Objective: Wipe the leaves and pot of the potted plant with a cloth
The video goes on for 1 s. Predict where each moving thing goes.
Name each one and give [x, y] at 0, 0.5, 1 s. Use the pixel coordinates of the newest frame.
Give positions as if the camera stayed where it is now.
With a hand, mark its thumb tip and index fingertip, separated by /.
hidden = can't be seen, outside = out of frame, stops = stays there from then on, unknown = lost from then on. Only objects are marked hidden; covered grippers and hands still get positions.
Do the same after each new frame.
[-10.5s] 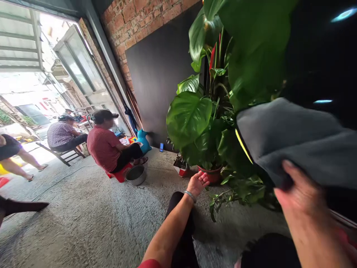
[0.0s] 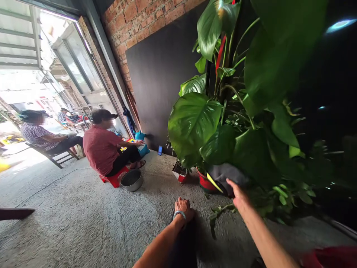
gray cloth with yellow trim: hidden [272, 160] outside

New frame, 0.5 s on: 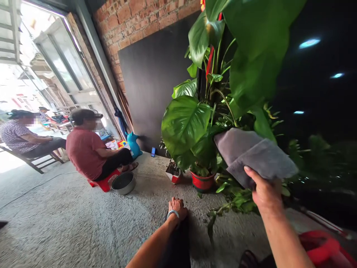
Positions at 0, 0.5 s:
gray cloth with yellow trim: [254, 156] [326, 149]
right hand: [244, 167]/[251, 163] [299, 169]/[308, 155]

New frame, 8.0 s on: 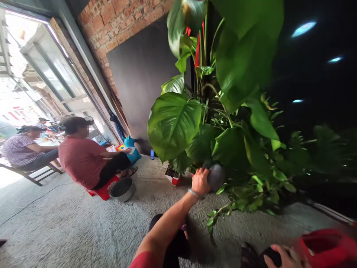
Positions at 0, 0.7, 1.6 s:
gray cloth with yellow trim: [215, 176] [217, 206] [266, 145]
left hand: [209, 186]/[210, 174] [210, 210]/[215, 200] [253, 166]/[260, 153]

